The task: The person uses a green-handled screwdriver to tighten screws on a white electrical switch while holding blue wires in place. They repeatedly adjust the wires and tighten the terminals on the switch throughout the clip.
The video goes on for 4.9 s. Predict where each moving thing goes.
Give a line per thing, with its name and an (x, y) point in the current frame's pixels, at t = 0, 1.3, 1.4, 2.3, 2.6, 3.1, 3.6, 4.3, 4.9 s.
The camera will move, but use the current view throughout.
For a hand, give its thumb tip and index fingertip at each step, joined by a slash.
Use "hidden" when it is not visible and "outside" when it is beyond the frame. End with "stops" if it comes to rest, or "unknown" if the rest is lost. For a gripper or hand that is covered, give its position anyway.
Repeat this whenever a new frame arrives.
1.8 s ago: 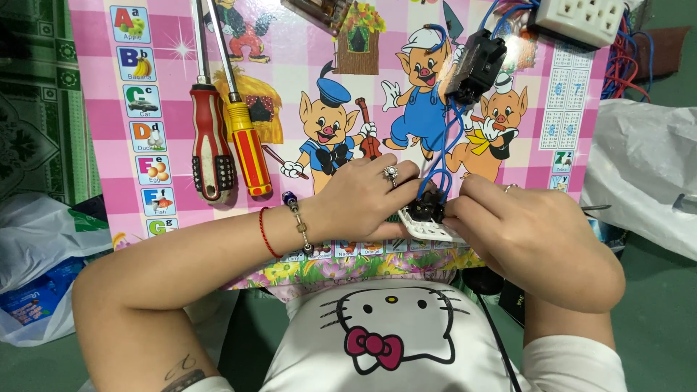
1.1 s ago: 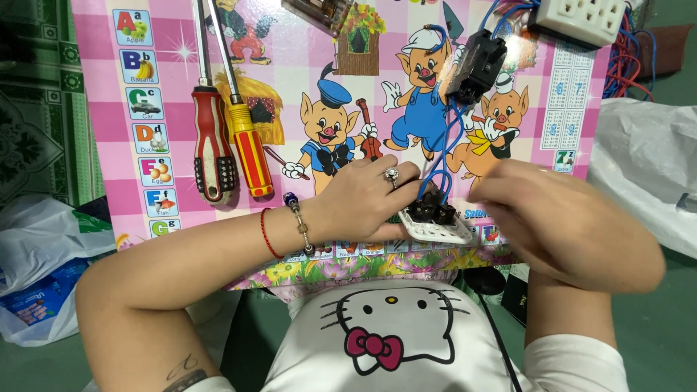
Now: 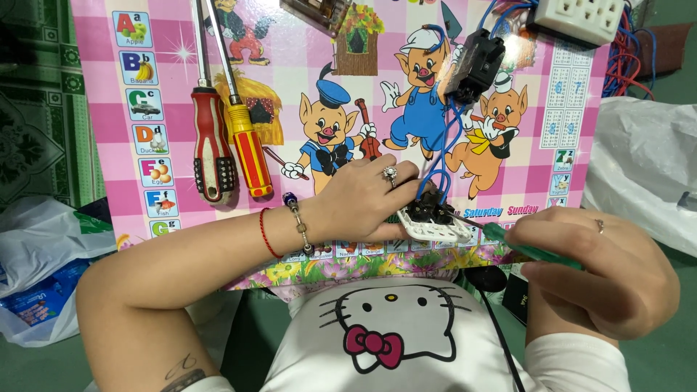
green-handled screwdriver: (510, 240) (488, 247) (486, 246) (486, 251) (484, 245) (482, 245) (472, 246) (465, 251) (459, 251)
right hand: (539, 277)/(526, 262) (487, 271)/(493, 257) (495, 279)/(487, 258) (478, 267)/(490, 257) (489, 280)/(486, 252) (471, 269)/(486, 256) (465, 262)/(485, 264) (449, 259)/(465, 243) (447, 260)/(458, 241)

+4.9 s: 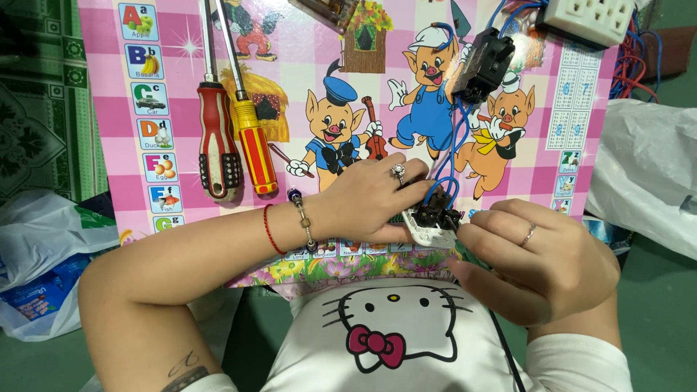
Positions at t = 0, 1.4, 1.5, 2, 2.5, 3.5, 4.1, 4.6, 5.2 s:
green-handled screwdriver: (465, 252) (480, 234) (480, 234) (499, 246) (489, 245) (490, 255) (484, 246) (485, 247) (487, 259)
right hand: (453, 261)/(464, 241) (456, 250)/(484, 244) (458, 250)/(488, 245) (483, 254)/(524, 261) (482, 257)/(494, 252) (489, 274)/(483, 263) (489, 278)/(488, 254) (500, 270)/(495, 258) (500, 282)/(494, 267)

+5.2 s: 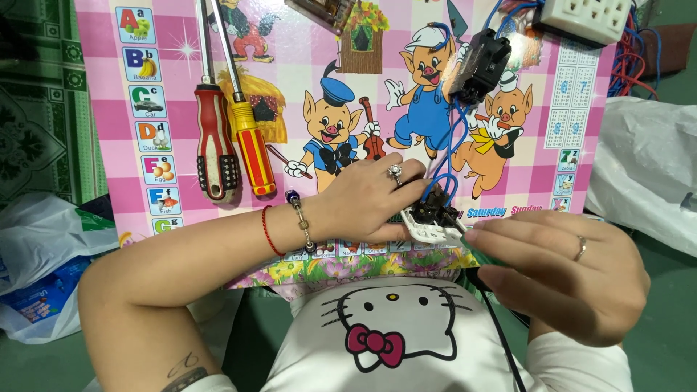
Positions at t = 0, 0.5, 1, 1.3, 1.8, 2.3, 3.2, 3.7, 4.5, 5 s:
green-handled screwdriver: (484, 258) (483, 262) (463, 269) (466, 260) (504, 249) (490, 249) (485, 262) (492, 251) (476, 248) (469, 249)
left hand: (422, 233)/(420, 186) (420, 231)/(422, 186) (422, 242)/(434, 187) (417, 239)/(437, 186) (420, 232)/(425, 186) stops
right hand: (497, 282)/(491, 266) (488, 281)/(495, 274) (446, 278)/(450, 275) (443, 263)/(462, 260) (490, 262)/(541, 259) (470, 253)/(515, 258) (485, 275)/(502, 274) (490, 268)/(509, 259) (459, 258)/(486, 254) (453, 261)/(463, 232)

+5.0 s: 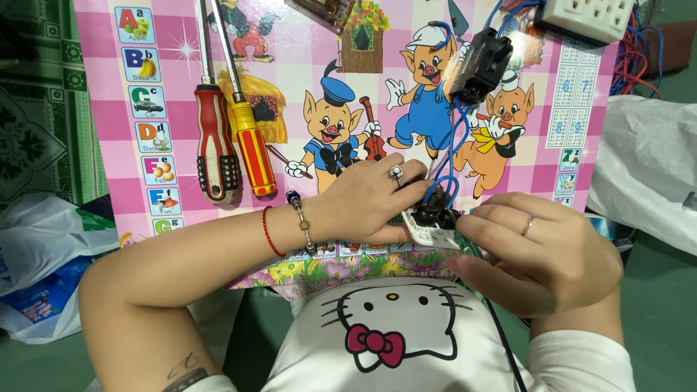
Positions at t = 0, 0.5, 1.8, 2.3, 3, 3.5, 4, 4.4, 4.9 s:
green-handled screwdriver: (469, 248) (460, 249) (451, 258) (449, 258) (436, 265) (468, 237) (501, 239) (513, 253) (504, 248)
right hand: (454, 260)/(464, 231) (440, 256)/(449, 231) (430, 263)/(431, 271) (425, 263)/(432, 267) (406, 269)/(446, 265) (444, 253)/(478, 244) (488, 250)/(527, 248) (501, 265)/(539, 259) (496, 257)/(537, 264)

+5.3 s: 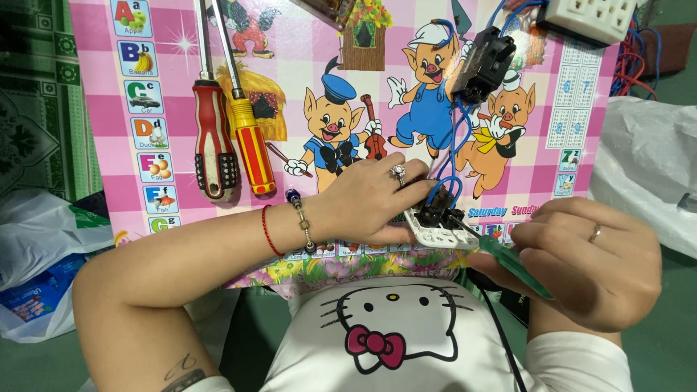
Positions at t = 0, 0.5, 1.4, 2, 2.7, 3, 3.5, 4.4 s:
green-handled screwdriver: (502, 256) (542, 263) (499, 264) (500, 267) (500, 271) (499, 271) (481, 283) (521, 269)
right hand: (466, 259)/(535, 261) (526, 280)/(590, 288) (494, 294)/(505, 271) (498, 301)/(509, 277) (505, 314)/(511, 287) (505, 314)/(512, 287) (465, 314)/(490, 293) (525, 277)/(513, 262)

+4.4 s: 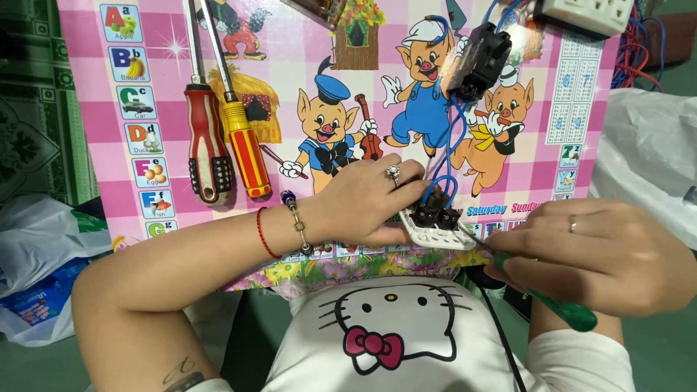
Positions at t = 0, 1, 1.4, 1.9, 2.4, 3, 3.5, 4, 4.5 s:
green-handled screwdriver: (516, 270) (505, 265) (506, 263) (500, 259) (540, 266) (526, 254) (515, 257) (505, 247) (493, 257)
right hand: (520, 279)/(508, 263) (498, 270)/(513, 261) (482, 254)/(530, 257) (461, 228)/(520, 254) (519, 297)/(529, 251) (512, 271)/(512, 247) (496, 266)/(514, 256) (478, 263)/(502, 226) (466, 286)/(501, 269)

